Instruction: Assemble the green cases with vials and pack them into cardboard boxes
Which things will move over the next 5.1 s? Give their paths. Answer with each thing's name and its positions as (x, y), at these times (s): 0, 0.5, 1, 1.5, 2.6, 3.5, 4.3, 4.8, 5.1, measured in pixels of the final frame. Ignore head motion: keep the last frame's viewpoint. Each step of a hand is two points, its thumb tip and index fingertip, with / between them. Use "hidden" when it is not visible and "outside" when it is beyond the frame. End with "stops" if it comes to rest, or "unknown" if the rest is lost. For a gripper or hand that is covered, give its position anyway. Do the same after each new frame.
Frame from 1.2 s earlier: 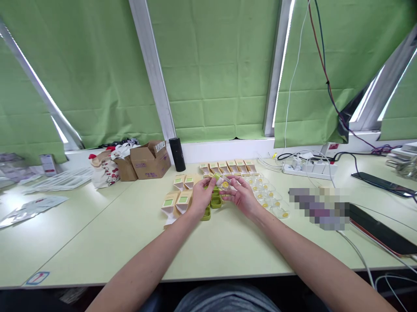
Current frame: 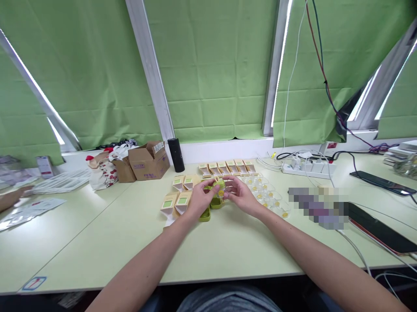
green case lid with white vial: (219, 184) (224, 184) (225, 184) (226, 184) (223, 187) (231, 208) stops
clear plastic case base: (222, 190) (225, 191) (226, 191) (229, 190) (226, 196) (232, 216) stops
left hand: (222, 184)/(219, 181) (223, 188)/(220, 179) (223, 189)/(221, 181) (211, 186)/(215, 190) (223, 194)/(222, 181) (234, 220)/(234, 210) (206, 180)/(209, 178) (211, 176)/(210, 180) (205, 170)/(206, 167)
right hand: (222, 194)/(223, 180) (227, 190)/(228, 179) (229, 190)/(228, 181) (232, 187)/(229, 178) (234, 186)/(236, 174) (241, 179)/(241, 174) stops

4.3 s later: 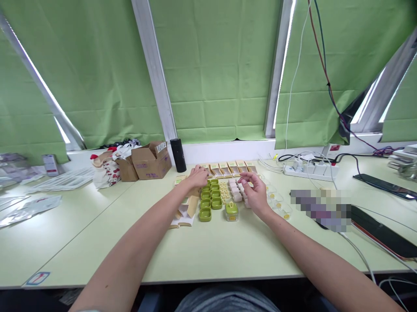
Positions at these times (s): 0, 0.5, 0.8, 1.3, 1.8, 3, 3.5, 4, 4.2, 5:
small cardboard box with green label: (204, 168) (205, 169) (205, 165) (222, 157) (240, 168) (223, 182) (219, 171) (226, 178) (228, 178) (226, 183)
left hand: (208, 181)/(211, 179) (213, 177)/(212, 180) (207, 171)/(208, 167) (217, 191)/(222, 177) (223, 205)/(227, 197) (219, 189)/(216, 175) (215, 177)/(211, 168) (219, 179)/(215, 173) (221, 185)/(217, 172) (224, 188)/(222, 177)
right hand: (242, 179)/(241, 176) (242, 179)/(241, 176) (243, 178)/(241, 175) (236, 177)/(236, 176) (241, 174)/(239, 169) (240, 184)/(238, 172) (238, 186)/(236, 173) (237, 187)/(228, 179) (238, 184)/(231, 176) (232, 191)/(229, 180)

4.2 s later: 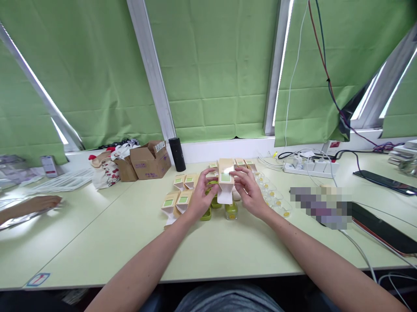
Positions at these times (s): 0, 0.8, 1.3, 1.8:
left hand: (220, 184)/(215, 171) (223, 187)/(220, 175) stops
right hand: (237, 183)/(230, 175) (231, 190)/(227, 178) stops

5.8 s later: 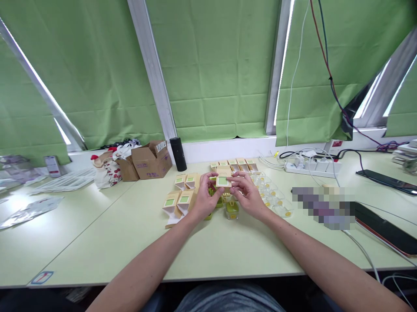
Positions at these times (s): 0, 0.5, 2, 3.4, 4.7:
green case lid with white vial: (232, 206) (232, 206) (242, 184) (237, 184) (232, 196)
clear plastic case base: (232, 214) (232, 214) (238, 191) (231, 187) (227, 203)
small cardboard box with green label: (223, 179) (222, 171) (223, 201) (229, 209) (230, 211)
left hand: (224, 187)/(218, 176) (220, 183)/(215, 174) (219, 207)/(218, 190) (221, 198)/(224, 186) (220, 205)/(222, 185)
right hand: (231, 188)/(226, 181) (229, 191)/(222, 183) (241, 190)/(242, 182) (239, 191)/(236, 180) (233, 201)/(229, 192)

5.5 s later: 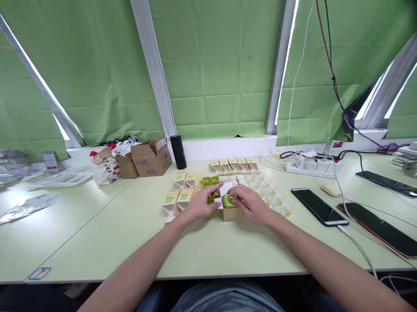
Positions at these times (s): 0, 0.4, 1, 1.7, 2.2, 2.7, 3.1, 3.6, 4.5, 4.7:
right hand: (233, 199)/(230, 201) (232, 198)/(231, 202) (228, 199)/(228, 206) (241, 189)/(237, 188) (240, 193)/(237, 186) (239, 194)/(236, 185) (239, 195)/(236, 185) (235, 195)/(235, 186) (232, 198)/(232, 186) (232, 198)/(231, 185)

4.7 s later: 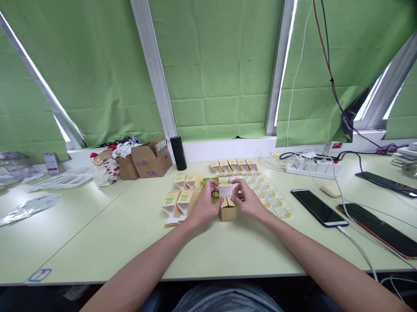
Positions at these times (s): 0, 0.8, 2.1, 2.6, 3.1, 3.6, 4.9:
left hand: (222, 199)/(218, 188) (220, 201)/(221, 199) (220, 206)/(222, 206) (219, 207)/(220, 209) (219, 209)/(220, 212) (219, 203)/(221, 207) (216, 202)/(221, 206)
right hand: (231, 199)/(231, 186) (236, 198)/(232, 190) (237, 203)/(236, 205) (237, 205)/(236, 208) (238, 208)/(238, 211) (239, 208)/(237, 209) (246, 201)/(235, 190)

